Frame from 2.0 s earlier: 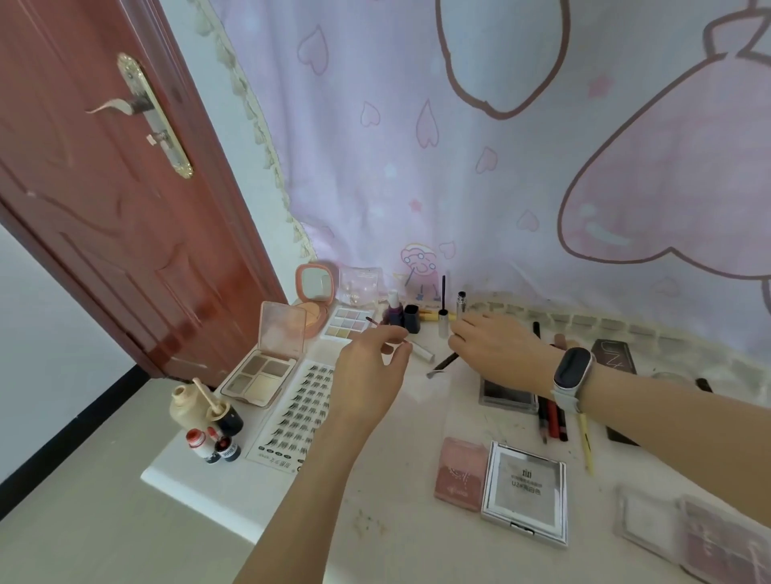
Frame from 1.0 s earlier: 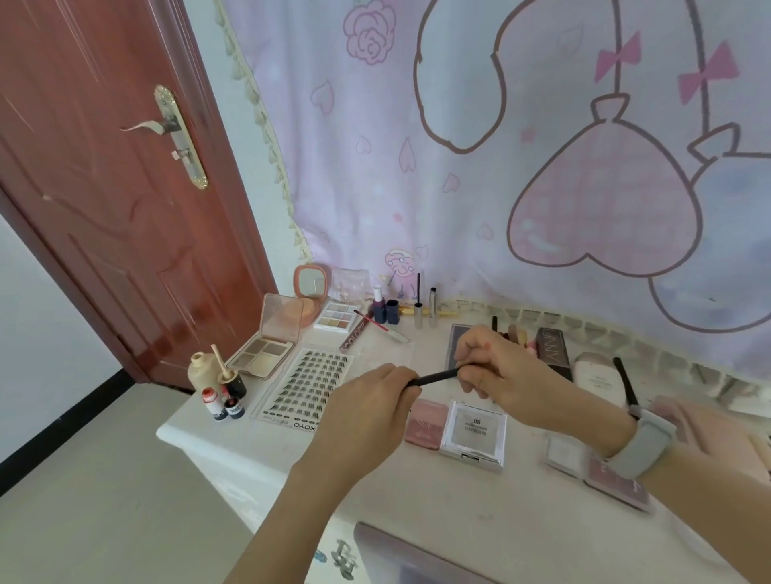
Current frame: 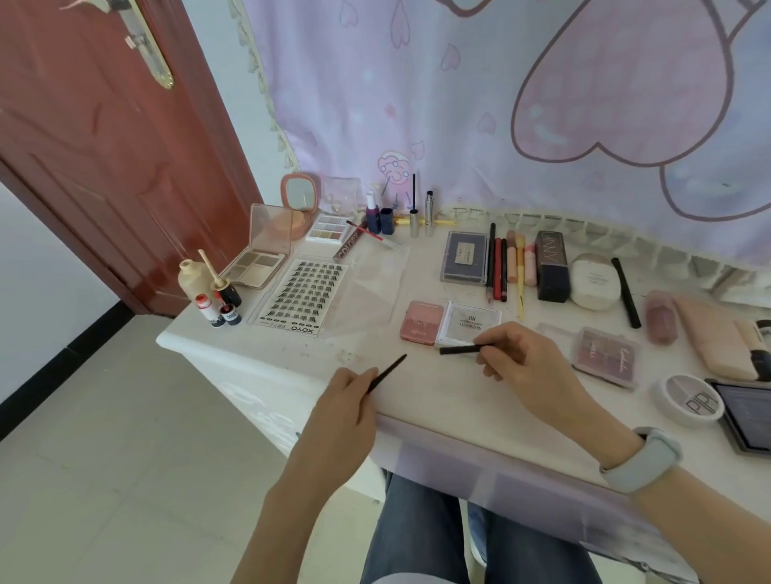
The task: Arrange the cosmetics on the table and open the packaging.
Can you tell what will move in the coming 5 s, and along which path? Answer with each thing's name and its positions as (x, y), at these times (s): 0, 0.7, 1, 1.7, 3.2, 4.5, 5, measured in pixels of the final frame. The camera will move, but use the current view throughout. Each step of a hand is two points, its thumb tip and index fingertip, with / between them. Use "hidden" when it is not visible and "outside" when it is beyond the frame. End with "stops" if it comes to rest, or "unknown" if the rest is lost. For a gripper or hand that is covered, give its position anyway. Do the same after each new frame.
black eyeliner pen: (384, 374) (364, 356) (358, 359) (363, 355) stops
black eyeliner cap: (461, 349) (390, 353) (379, 351) stops
silver mirrored compact: (470, 324) (470, 324) (470, 324) (470, 324) (513, 346) (491, 349) (504, 349)
left hand: (366, 387)/(375, 354) (360, 362)/(357, 354) (355, 390)/(358, 360) (368, 371)/(363, 351) (492, 349)/(486, 324) (479, 357)/(459, 320) (488, 367)/(478, 320)
right hand: (481, 347)/(472, 343) (389, 363)/(400, 357) (399, 379)/(389, 355) (415, 390)/(385, 374) (500, 357)/(530, 335) (502, 354)/(475, 332) (523, 318)/(503, 306)

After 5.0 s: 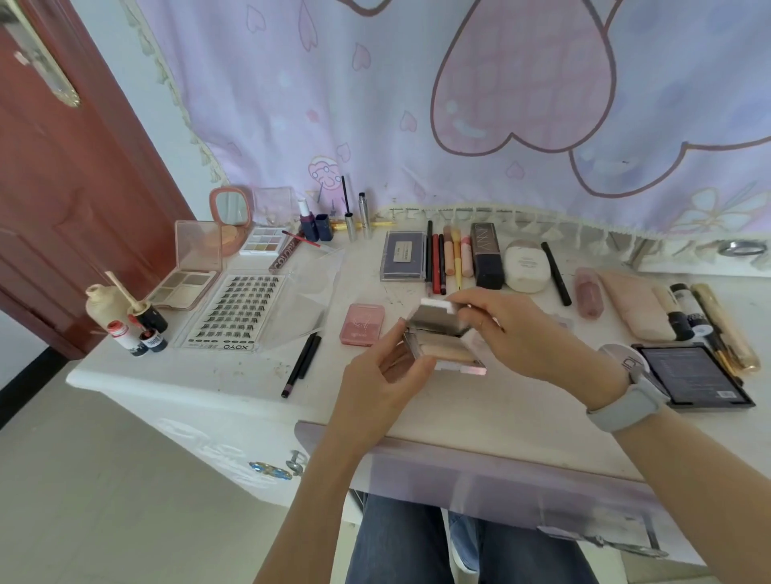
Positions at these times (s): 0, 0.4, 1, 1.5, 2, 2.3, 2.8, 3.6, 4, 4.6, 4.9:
silver mirrored compact: (441, 340) (447, 348) (433, 331) (414, 323) (402, 318) (419, 314) (395, 315) (382, 309) stops
pink blush compact: (363, 324) (363, 324) (363, 324) (363, 324) (351, 326) (359, 345) (358, 368) (428, 342) (441, 349) (452, 349) (446, 342)
left hand: (427, 360)/(412, 313) (451, 400)/(452, 363) (440, 380)/(424, 341) (426, 368)/(411, 349) (389, 360)/(356, 334) (383, 380)/(369, 376) (367, 395)/(358, 376) (448, 367)/(412, 318) (455, 366)/(423, 314) (477, 372)/(444, 330) (469, 365)/(434, 319)
right hand: (456, 306)/(437, 297) (458, 281)/(445, 279) (458, 277)/(440, 266) (432, 279)/(415, 261) (421, 273)/(407, 258) (440, 267)/(427, 251) (412, 268)/(402, 253) (444, 328)/(436, 323) (443, 330)/(431, 327) (447, 339)/(437, 345) (460, 318)/(446, 315)

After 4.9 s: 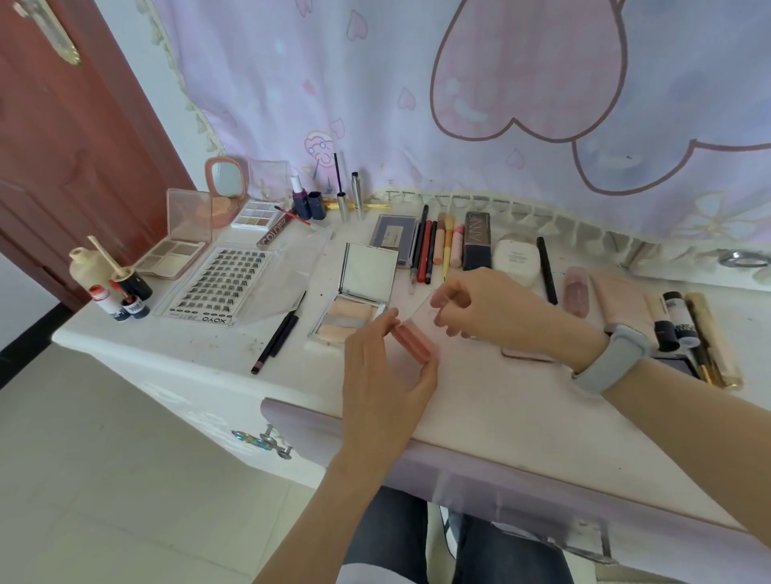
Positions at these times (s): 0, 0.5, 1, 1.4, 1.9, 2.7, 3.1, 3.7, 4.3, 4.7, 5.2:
dark gray powder compact: (393, 236) (393, 236) (393, 236) (393, 237) (406, 220) (457, 253) (431, 242) (404, 200) (411, 183) (411, 192) (392, 218)
left hand: (439, 358)/(406, 309) (419, 357)/(390, 327) (421, 362)/(390, 324) (421, 358)/(384, 318) (420, 356)/(382, 316) (449, 246)/(472, 238) (413, 224)/(412, 236) (395, 167)/(372, 163) (392, 156)/(375, 164) (358, 161)/(373, 170) (344, 190)/(352, 203)
right hand: (435, 310)/(423, 305) (421, 274)/(408, 281) (426, 236)/(414, 232) (388, 271)/(378, 216) (398, 252)/(393, 190) (437, 324)/(463, 176) (452, 237)/(435, 214) (413, 180)/(405, 194) (419, 162)/(413, 177) (445, 157)/(456, 168) (411, 186)/(422, 193)

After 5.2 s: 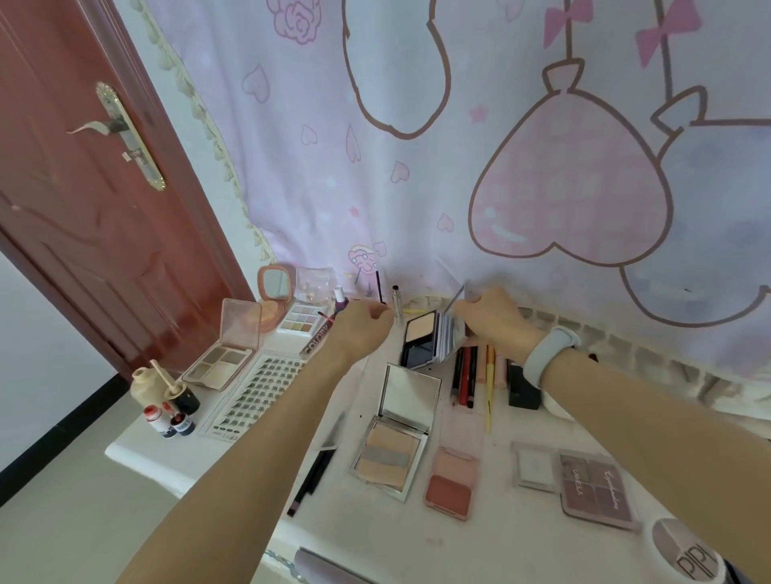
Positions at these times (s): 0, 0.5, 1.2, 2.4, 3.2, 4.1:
dark gray powder compact: (432, 335) (419, 346) stops
mascara wand with silver handle: (379, 291) (379, 291) (379, 291) (381, 301) (368, 301) (369, 302)
silver mascara tube: (398, 302) (398, 302) (398, 302) (395, 294) (404, 261) (385, 302)
left hand: (385, 312)/(393, 325) (381, 327)/(390, 326) (354, 312)/(357, 308) (387, 309)/(380, 304) (369, 309)/(371, 312) (370, 307)/(369, 309)
right hand: (452, 306)/(463, 317) (451, 336)/(464, 339) (407, 289)/(416, 297) (409, 298)/(417, 308) (414, 276)/(401, 279) (383, 320)/(393, 318)

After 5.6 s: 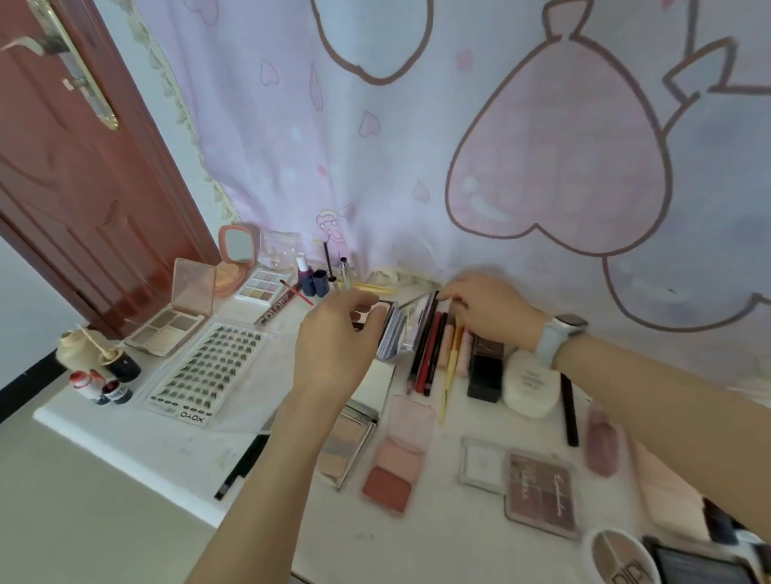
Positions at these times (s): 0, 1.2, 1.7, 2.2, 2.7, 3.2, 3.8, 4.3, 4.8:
long black eyebrow pencil: (423, 337) (558, 324) (572, 425) (496, 464) (455, 465) (446, 471) (446, 463) stops
left hand: (375, 302)/(377, 293) (503, 347)/(478, 292) (502, 478)/(502, 468) (450, 527)/(448, 498) (416, 527)/(432, 546) (415, 534)/(408, 528) (429, 518)/(423, 510) (428, 514)/(424, 500) (427, 515)/(425, 503)
right hand: (451, 296)/(432, 292) (570, 291)/(573, 288) (624, 363)/(626, 371) (536, 399)/(522, 420) (497, 376)/(490, 401) (462, 398)/(472, 419) (450, 349)/(433, 361) (418, 367)/(407, 357) (437, 366)/(422, 362)

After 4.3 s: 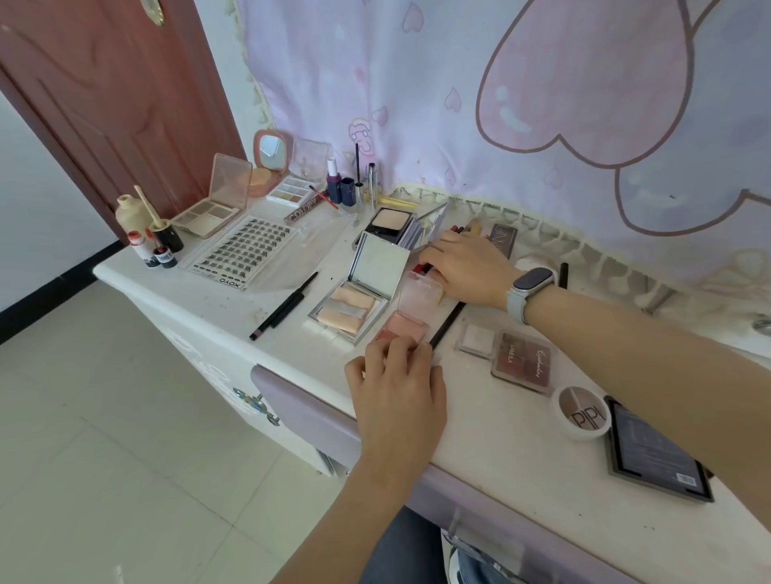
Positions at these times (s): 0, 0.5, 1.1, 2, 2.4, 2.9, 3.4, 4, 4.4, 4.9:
red makeup pen: (424, 266) (441, 248) (437, 244) (476, 247) (501, 248) (455, 363) (424, 370) (360, 324) (298, 322) (299, 301)
red pen cap: hidden hidden hidden hidden hidden hidden hidden (233, 361) (241, 359) (291, 328)
clear pencil cap: hidden (417, 355) (439, 371) (439, 371) (439, 371) (439, 371) (439, 371) (439, 371) hidden hidden
left hand: (426, 365)/(424, 355) (425, 367)/(425, 359) (361, 364)/(329, 335) (360, 369)/(312, 334) (356, 369)/(315, 334) (435, 376)/(439, 355) (399, 385)/(413, 360) (230, 364)/(237, 318) (257, 353)/(263, 343) (286, 329)/(290, 317)
right hand: (431, 264)/(421, 258) (447, 264)/(435, 262) (446, 266)/(434, 272) (472, 251)/(463, 255) (547, 208)/(542, 210) (471, 316)/(464, 321) (445, 339)/(432, 345) (404, 305)/(401, 298) (337, 295)/(331, 301) (364, 279)/(347, 278)

